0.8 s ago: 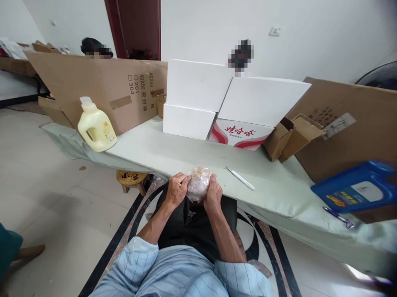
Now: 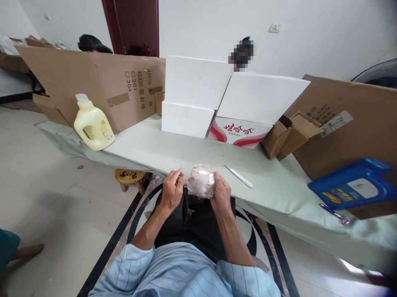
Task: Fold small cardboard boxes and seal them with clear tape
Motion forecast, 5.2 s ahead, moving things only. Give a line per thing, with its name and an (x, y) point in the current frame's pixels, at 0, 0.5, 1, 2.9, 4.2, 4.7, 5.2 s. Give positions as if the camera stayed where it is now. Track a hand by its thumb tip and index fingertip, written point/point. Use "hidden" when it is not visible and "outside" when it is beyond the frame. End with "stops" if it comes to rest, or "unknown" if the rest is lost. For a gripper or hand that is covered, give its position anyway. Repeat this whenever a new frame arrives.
crumpled ball of clear tape: (201, 181) (199, 178) (195, 185) (213, 139) stops
left hand: (185, 175)/(187, 173) (195, 179)/(191, 173) (196, 181)/(193, 171) (187, 167)/(188, 164) unknown
right hand: (215, 171)/(209, 174) (213, 177)/(210, 175) (207, 172)/(201, 179) (217, 138)/(220, 136) unknown

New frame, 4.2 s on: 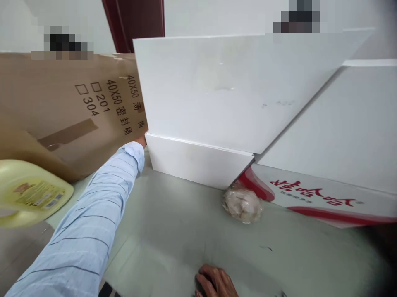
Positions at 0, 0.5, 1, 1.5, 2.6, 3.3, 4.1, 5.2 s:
small brown cardboard box: hidden hidden hidden (107, 238) (171, 290) outside outside outside
white utility knife: (283, 294) (283, 294) (283, 294) (283, 294) (283, 294) (283, 294) (283, 294) outside

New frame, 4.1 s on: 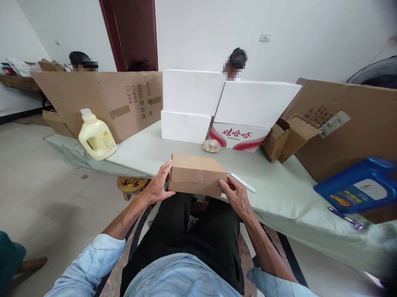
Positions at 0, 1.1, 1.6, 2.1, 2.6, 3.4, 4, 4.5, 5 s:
small brown cardboard box: (197, 175) (185, 166) stops
white utility knife: (243, 183) (228, 163) (201, 169) (197, 167) (197, 167) (201, 162) (205, 168) (231, 165) (234, 173)
left hand: (173, 191)/(173, 162) (169, 181)/(166, 155) (169, 184)/(167, 157) (169, 184)/(166, 158) (169, 185)/(166, 158) (168, 184)/(166, 158) (169, 186)/(167, 157) (170, 187)/(167, 158) (168, 172)/(168, 159)
right hand: (220, 180)/(217, 175) (231, 168)/(228, 166) (209, 175)/(209, 175) (206, 169)/(206, 170) (202, 166)/(205, 169) (207, 159)/(215, 165) (214, 167)/(211, 170) (236, 169)/(236, 171) (219, 170)/(217, 162)

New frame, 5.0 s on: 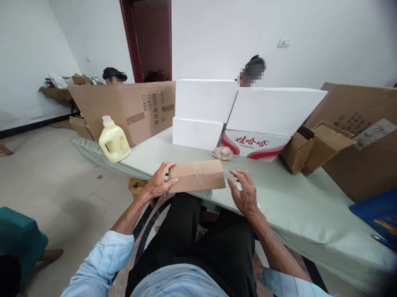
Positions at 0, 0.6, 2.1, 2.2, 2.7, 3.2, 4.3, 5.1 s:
small brown cardboard box: (196, 176) (195, 185) (199, 178) (198, 177) (198, 177) (198, 176) (198, 180) (201, 183)
white utility knife: (246, 186) (247, 198) stops
left hand: (177, 178)/(177, 165) (181, 182)/(182, 170) (185, 192)/(193, 173) (186, 188)/(193, 173) (186, 185)/(193, 173) (189, 190)/(194, 171) (178, 191)/(192, 171) (176, 188)/(194, 170)
right hand: (230, 180)/(228, 171) (206, 186)/(212, 188) (206, 184)/(206, 188) (204, 185)/(204, 186) (201, 178)/(200, 183) (201, 179)/(198, 182) (227, 149)/(232, 156) (225, 152)/(227, 154)

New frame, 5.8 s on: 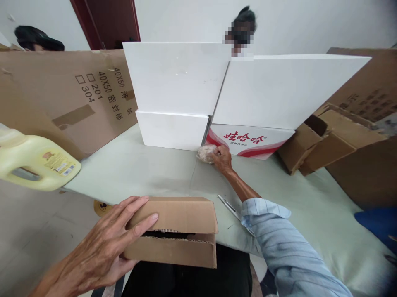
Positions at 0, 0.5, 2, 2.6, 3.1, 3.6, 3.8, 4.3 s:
right hand: (209, 151)/(216, 154) (210, 152)/(215, 151) (216, 147)/(216, 149) (220, 147)/(217, 148) (211, 153)/(209, 144) (207, 157)/(209, 146) stops

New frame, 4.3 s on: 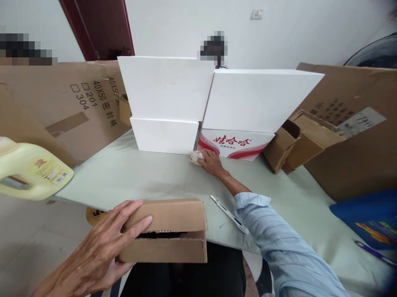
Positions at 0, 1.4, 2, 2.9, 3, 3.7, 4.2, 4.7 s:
crumpled ball of clear tape: (197, 158) (196, 171) stops
small brown cardboard box: (165, 230) (159, 260) (160, 265) (158, 277) (159, 279) (166, 277) (165, 280) (177, 247)
left hand: (127, 242)/(150, 219) (130, 282)/(142, 240) (132, 255)/(146, 233) (121, 266)/(137, 247) (119, 281)/(134, 245) (111, 268)/(134, 243) (119, 284)/(140, 249) (129, 260)/(134, 223)
right hand: (199, 159)/(200, 150) (192, 274)/(194, 270) (204, 292)/(200, 296) outside/(190, 294) outside outside outside (223, 270)/(216, 252)

